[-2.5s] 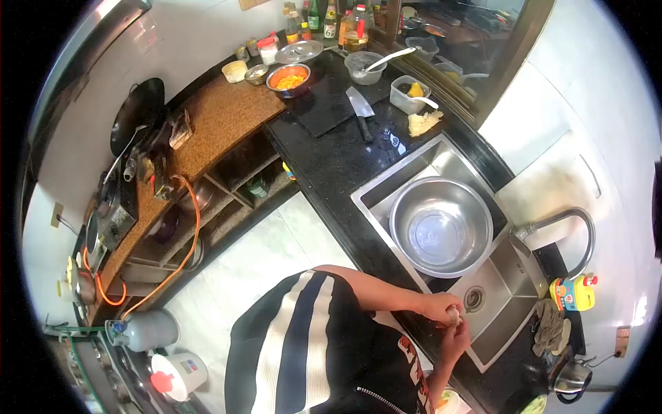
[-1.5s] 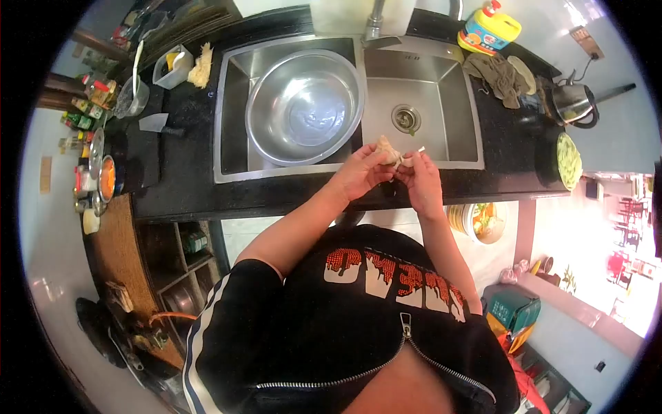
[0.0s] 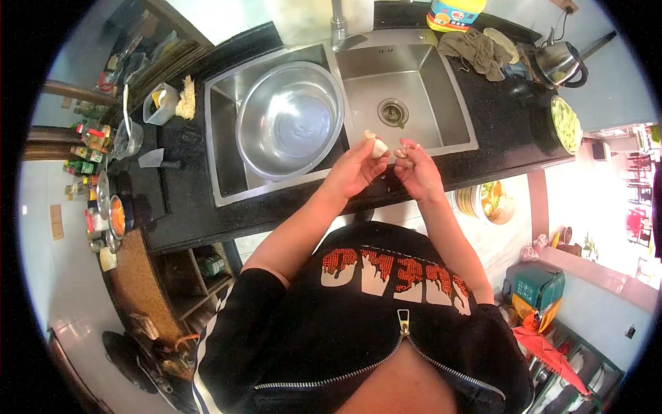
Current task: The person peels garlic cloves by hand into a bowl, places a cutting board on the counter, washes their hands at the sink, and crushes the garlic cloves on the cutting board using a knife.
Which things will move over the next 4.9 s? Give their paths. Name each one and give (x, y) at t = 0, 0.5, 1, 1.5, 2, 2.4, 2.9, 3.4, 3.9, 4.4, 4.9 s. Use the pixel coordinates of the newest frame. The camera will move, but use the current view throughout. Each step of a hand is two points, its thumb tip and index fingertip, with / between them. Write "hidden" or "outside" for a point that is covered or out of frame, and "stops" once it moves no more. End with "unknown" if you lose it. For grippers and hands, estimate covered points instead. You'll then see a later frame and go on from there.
garlic bulb and cloves: (378, 147) (379, 157) (382, 163) (381, 158) (386, 153) (392, 154) (390, 156) (388, 157) (390, 155) (386, 156) (385, 161)
left hand: (368, 140)/(378, 142) (380, 157)/(385, 152) (383, 161)/(387, 159) (384, 156)/(387, 154) (382, 155)/(386, 149) (382, 154)/(392, 148) (386, 154)/(384, 153) (388, 154)/(386, 155) (387, 151)/(390, 151) (388, 150)/(388, 156) (389, 155)/(389, 161)
right hand: (407, 146)/(402, 142) (390, 163)/(391, 153) (389, 169)/(386, 158) (388, 163)/(387, 153) (399, 153)/(396, 145) (403, 150)/(395, 146) (397, 154)/(390, 148) (392, 155)/(389, 156) (395, 149)/(389, 151) (390, 155)/(387, 151) (390, 156)/(387, 160)

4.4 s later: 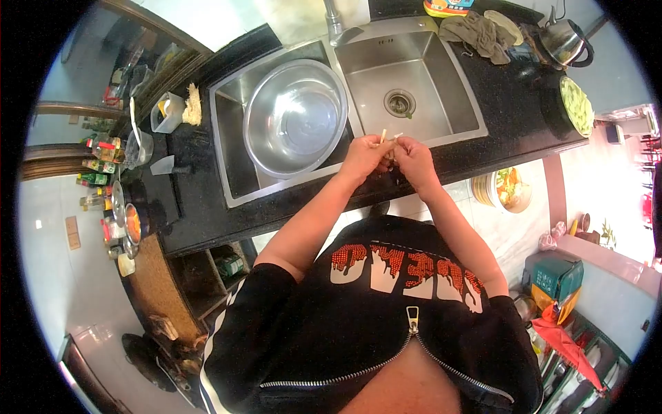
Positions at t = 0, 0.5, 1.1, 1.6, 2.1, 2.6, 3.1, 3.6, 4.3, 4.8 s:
garlic bulb and cloves: (391, 148) (390, 153) (389, 152) (388, 147) (394, 152) (403, 158) (391, 152) (394, 147) (437, 152) (519, 176)
left hand: (392, 142)/(392, 147) (393, 147)/(394, 153) (391, 149)/(387, 153) (388, 141)/(390, 145) (388, 141)/(388, 141) (408, 155)/(405, 152) (393, 142)/(396, 147) (388, 135)/(397, 140) (433, 140)/(438, 143) (524, 168)/(524, 169)
right hand: (395, 147)/(392, 143) (394, 147)/(391, 152) (389, 155)/(390, 158) (395, 147)/(398, 142) (403, 143)/(397, 145) (406, 148)/(398, 148) (393, 146)/(385, 150) (397, 149)/(399, 146) (431, 153)/(432, 147) (519, 174)/(516, 167)

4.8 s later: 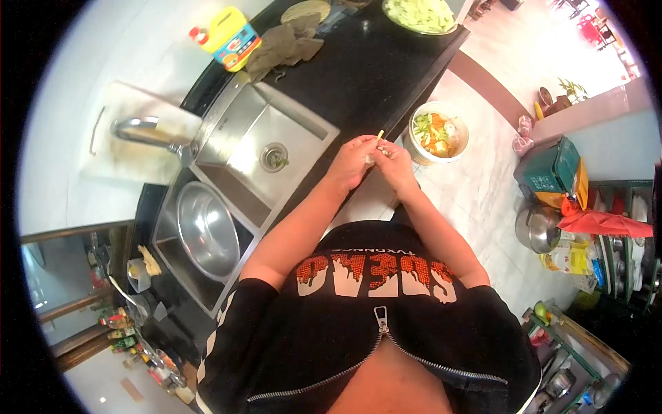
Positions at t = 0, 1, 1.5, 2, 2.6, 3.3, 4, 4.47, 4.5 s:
garlic bulb and cloves: (376, 151) (469, 110) (466, 97) (459, 93) (445, 78) (401, 73) (385, 77) (388, 74) (389, 74)
left hand: (374, 140)/(381, 137) (470, 104)/(468, 108) (467, 90)/(468, 92) (459, 86)/(459, 89) (443, 74)/(442, 74) (402, 76)/(400, 74) (382, 76)/(380, 75) (391, 75)/(385, 75) (393, 75)/(385, 75)
right hand: (372, 151)/(366, 145) (472, 107)/(467, 112) (471, 92)/(465, 95) (471, 97)/(470, 100) (451, 77)/(445, 74) (405, 74)/(401, 78) (393, 78)/(385, 80) (395, 70)/(391, 74) (394, 70)/(392, 73)

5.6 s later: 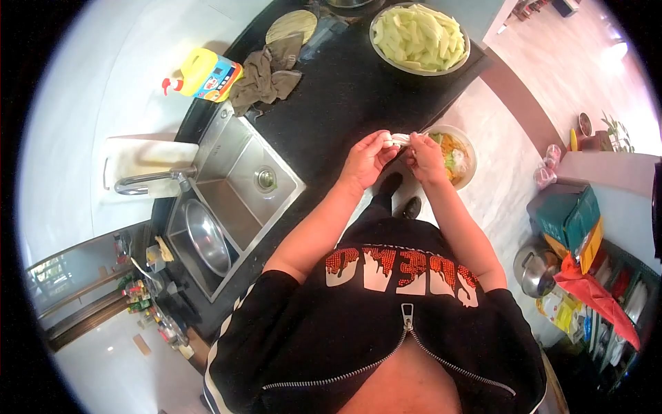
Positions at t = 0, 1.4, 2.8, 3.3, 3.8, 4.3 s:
garlic bulb and cloves: (398, 140) (446, 157) (441, 154) (451, 158) (451, 162) (448, 164)
left hand: (381, 136)/(387, 132) (448, 156)/(449, 154) (440, 151)/(439, 149) (450, 156)/(450, 152) (451, 159)/(452, 157) (446, 150)/(450, 156)
right hand: (413, 132)/(411, 141) (447, 164)/(447, 161) (461, 167)/(464, 163) (456, 163)/(457, 165) (451, 163)/(449, 170) (454, 169)/(450, 171)

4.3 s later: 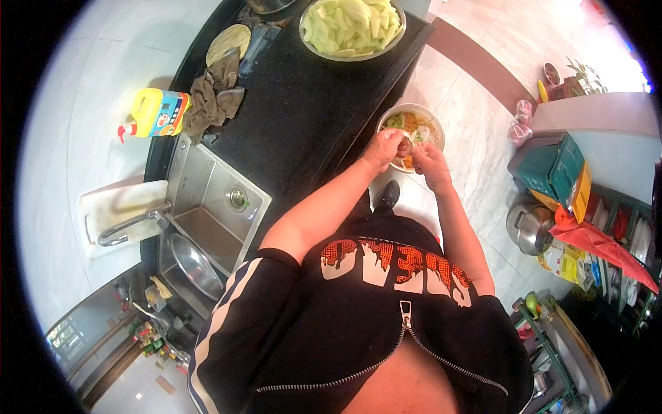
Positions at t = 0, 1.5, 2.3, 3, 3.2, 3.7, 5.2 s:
garlic bulb and cloves: (407, 145) (407, 146) (414, 139) (421, 142) (425, 138) (422, 143) (427, 139)
left hand: (401, 131)/(408, 135) (411, 148)/(410, 148) (407, 133)/(409, 131) (420, 140)/(417, 140) (431, 141)/(427, 144) (420, 139)/(418, 142) (427, 138)/(427, 140)
right hand: (413, 148)/(410, 151) (414, 142)/(416, 145) (417, 138)/(416, 141) (429, 134)/(423, 138) (426, 143)/(426, 133) (418, 150)/(423, 135) (429, 142)/(426, 138)

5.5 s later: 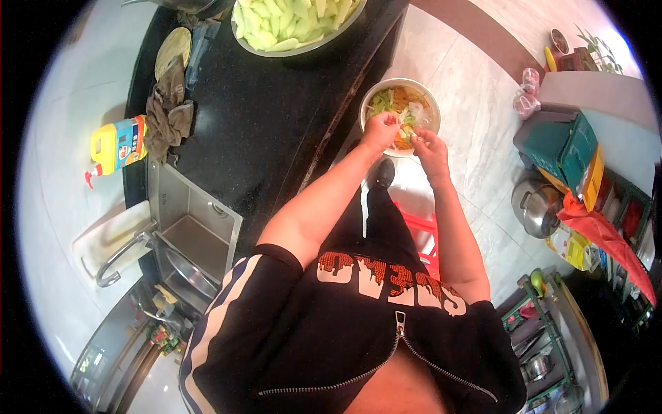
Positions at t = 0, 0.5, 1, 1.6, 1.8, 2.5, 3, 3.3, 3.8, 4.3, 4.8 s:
garlic bulb and cloves: (414, 136) (416, 133) (408, 153) (397, 147) (401, 141) (416, 167) (428, 154) (437, 158) (438, 166) (351, 182) hidden
left hand: (402, 123)/(399, 118) (417, 138)/(414, 135) (406, 141)/(400, 140) (385, 132)/(384, 132) (394, 136)/(396, 131) (404, 139)/(402, 140) (399, 146)/(397, 146) (401, 134)/(397, 132) (409, 120)/(405, 127) (339, 156)/(360, 163) (230, 210)/(237, 216)
right hand: (412, 138)/(412, 135) (413, 138)/(412, 132) (399, 149)/(398, 153) (399, 150)/(396, 140) (406, 146)/(400, 134) (414, 145)/(410, 152) (434, 131)/(428, 132) (439, 141)/(439, 132) (441, 151)/(440, 142) (341, 185)/(338, 174) (232, 247)/(225, 229)

